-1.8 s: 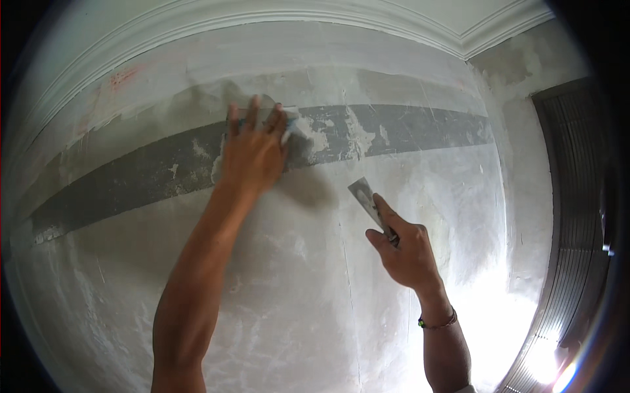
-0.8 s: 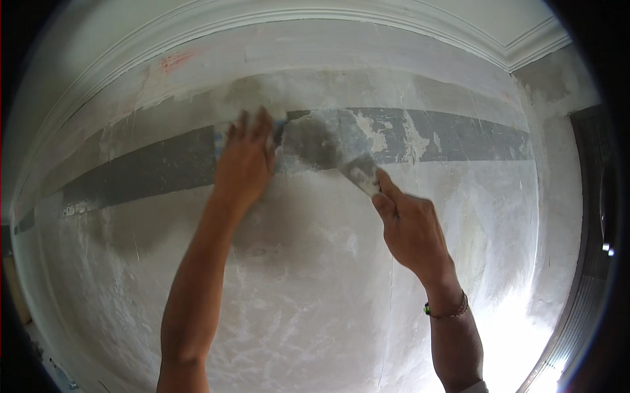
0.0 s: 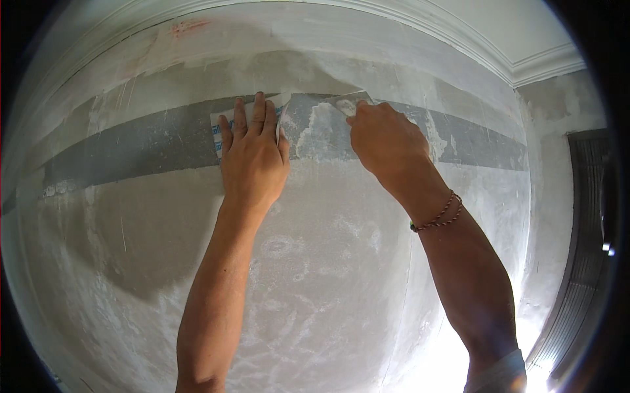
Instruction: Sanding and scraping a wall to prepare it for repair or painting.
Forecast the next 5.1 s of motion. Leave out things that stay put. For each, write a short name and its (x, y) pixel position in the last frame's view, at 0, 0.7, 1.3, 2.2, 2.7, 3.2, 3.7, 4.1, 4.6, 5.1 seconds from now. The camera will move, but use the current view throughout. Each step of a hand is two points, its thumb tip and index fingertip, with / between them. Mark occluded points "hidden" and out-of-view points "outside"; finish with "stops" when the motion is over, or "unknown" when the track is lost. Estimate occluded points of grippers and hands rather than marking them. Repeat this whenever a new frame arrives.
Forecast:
sandpaper sheet with blue print: (249, 126) (253, 127) (253, 128) (254, 126) (254, 128) (257, 129) stops
metal putty knife: (354, 110) (355, 118) (351, 115) (351, 111) (361, 116) (361, 120) (362, 112) (367, 113) stops
right hand: (357, 124)/(369, 132) (362, 131)/(373, 132) (356, 130)/(370, 136) (353, 125)/(369, 130) (362, 128)/(375, 131) stops

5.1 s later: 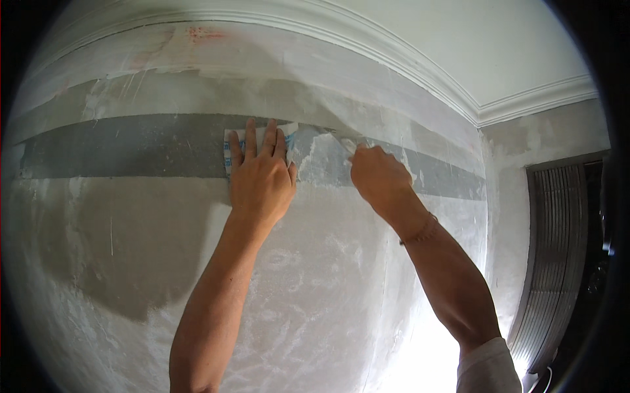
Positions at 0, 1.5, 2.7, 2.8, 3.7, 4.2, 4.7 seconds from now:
sandpaper sheet with blue print: (259, 150) (259, 150) (261, 152) (260, 150) (261, 151) (261, 149) (327, 151)
metal putty knife: (352, 149) (354, 144) (354, 144) (352, 149) (351, 144) (353, 128) (443, 255)
left hand: (288, 162)/(274, 133) (289, 162)/(276, 134) (291, 159)/(276, 131) (290, 158)/(275, 130) (291, 160)/(276, 131) (288, 156)/(278, 129) (350, 157)/(329, 127)
right hand: (351, 160)/(362, 163) (354, 159)/(366, 164) (362, 163)/(364, 164) (364, 165)/(363, 164) (360, 162)/(363, 163) (360, 146)/(365, 150) (444, 262)/(445, 245)

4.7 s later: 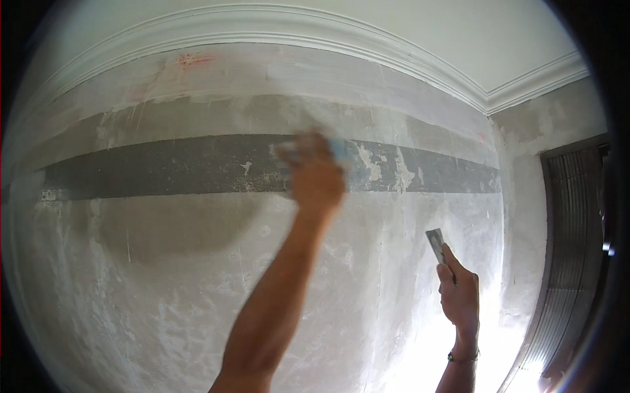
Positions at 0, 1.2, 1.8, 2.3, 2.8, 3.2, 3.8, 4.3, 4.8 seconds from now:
sandpaper sheet with blue print: (317, 157) (183, 162) (216, 160) (239, 130) (262, 140) (269, 162) (247, 162) (220, 137) (262, 152)
metal putty knife: (441, 255) (325, 183) (331, 185) (337, 178) (339, 180) (341, 181) (340, 181) (336, 180) (343, 183)
left hand: (340, 160)/(317, 134) (214, 164)/(200, 133) (233, 174)/(216, 140) (270, 150)/(261, 121) (282, 152)/(280, 123) (275, 167)/(278, 141) (258, 172)/(263, 146) (251, 155)/(252, 128) (274, 160)/(276, 137)
right hand: (442, 263)/(445, 244) (326, 173)/(317, 166) (330, 167)/(315, 154) (344, 167)/(326, 153) (346, 168)/(326, 153) stops

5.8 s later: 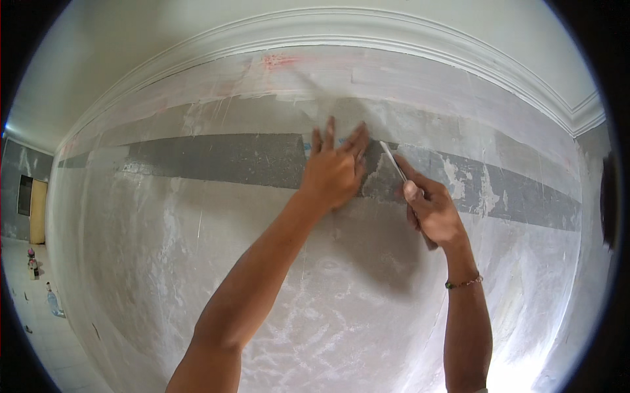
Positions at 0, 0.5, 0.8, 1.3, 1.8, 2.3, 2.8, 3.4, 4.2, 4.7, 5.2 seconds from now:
metal putty knife: (408, 189) (400, 178) (402, 172) (404, 170) (399, 170) (405, 173) (407, 173) (404, 167) stops
left hand: (362, 162)/(368, 138) (347, 172)/(360, 149) (343, 167)/(350, 143) (349, 162)/(356, 140) stops
right hand: (414, 175)/(404, 161) (427, 198)/(404, 177) (425, 190)/(404, 170) (423, 193)/(407, 170) (419, 193)/(405, 170) (417, 193)/(410, 171) (423, 191)/(410, 169) (419, 194)/(407, 168) (414, 195)/(408, 168) (417, 195)/(412, 168) (417, 194)/(413, 168)

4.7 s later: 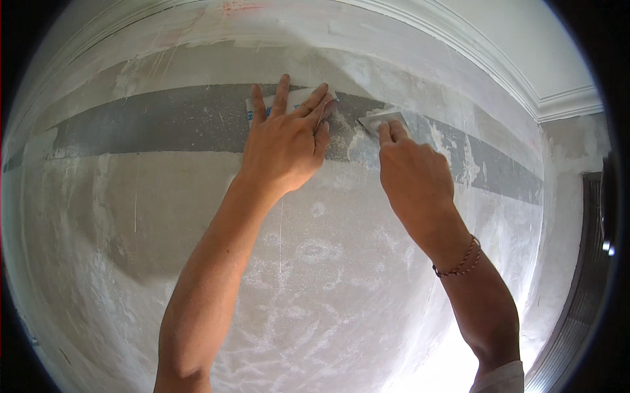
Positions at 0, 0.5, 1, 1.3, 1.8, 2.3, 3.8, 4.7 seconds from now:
right hand: (400, 159)/(391, 129) (400, 158)/(393, 129) (392, 160)/(388, 142) (388, 159)/(386, 139) (394, 153)/(390, 135) (401, 149)/(399, 134) (398, 148)/(395, 136) (389, 152)/(388, 137)

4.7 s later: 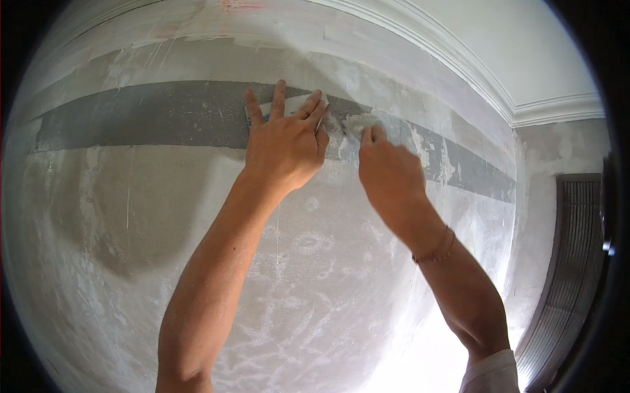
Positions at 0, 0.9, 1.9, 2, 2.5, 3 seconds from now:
metal putty knife: (368, 132) (372, 134) (372, 133) (370, 142) (375, 143) (373, 130)

